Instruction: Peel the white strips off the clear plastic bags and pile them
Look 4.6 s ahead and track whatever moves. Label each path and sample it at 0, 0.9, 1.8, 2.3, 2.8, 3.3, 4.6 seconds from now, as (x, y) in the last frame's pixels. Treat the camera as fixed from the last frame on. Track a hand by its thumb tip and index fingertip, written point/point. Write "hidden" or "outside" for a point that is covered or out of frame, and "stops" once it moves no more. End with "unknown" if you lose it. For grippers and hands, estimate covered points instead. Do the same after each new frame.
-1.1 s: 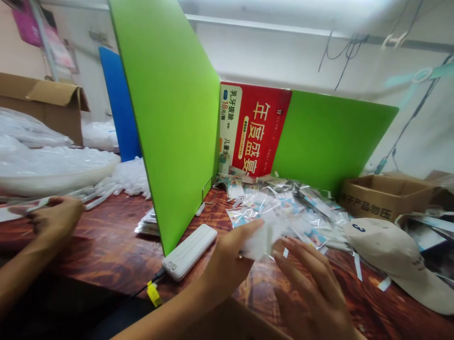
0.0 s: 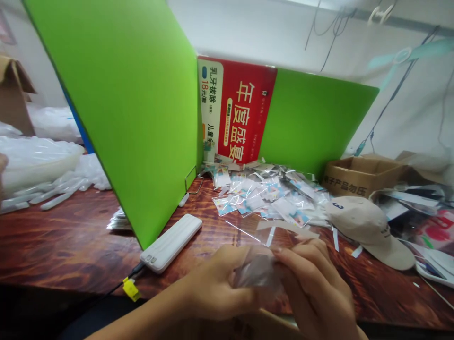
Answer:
clear plastic bag with printed card: (257, 274) (255, 322) (258, 272) (262, 290) (270, 297) (263, 265) hidden
left hand: (272, 292)/(279, 282) (257, 280)/(272, 259) (250, 236)/(248, 231) (259, 247)/(259, 238) (253, 248)/(256, 246) (254, 241)/(242, 211) (251, 233)/(253, 231)
right hand: (288, 265)/(275, 257) (279, 248)/(273, 256) outside (284, 247)/(276, 244) (301, 257)/(288, 251) (302, 250)/(289, 233) (252, 222)/(252, 213)

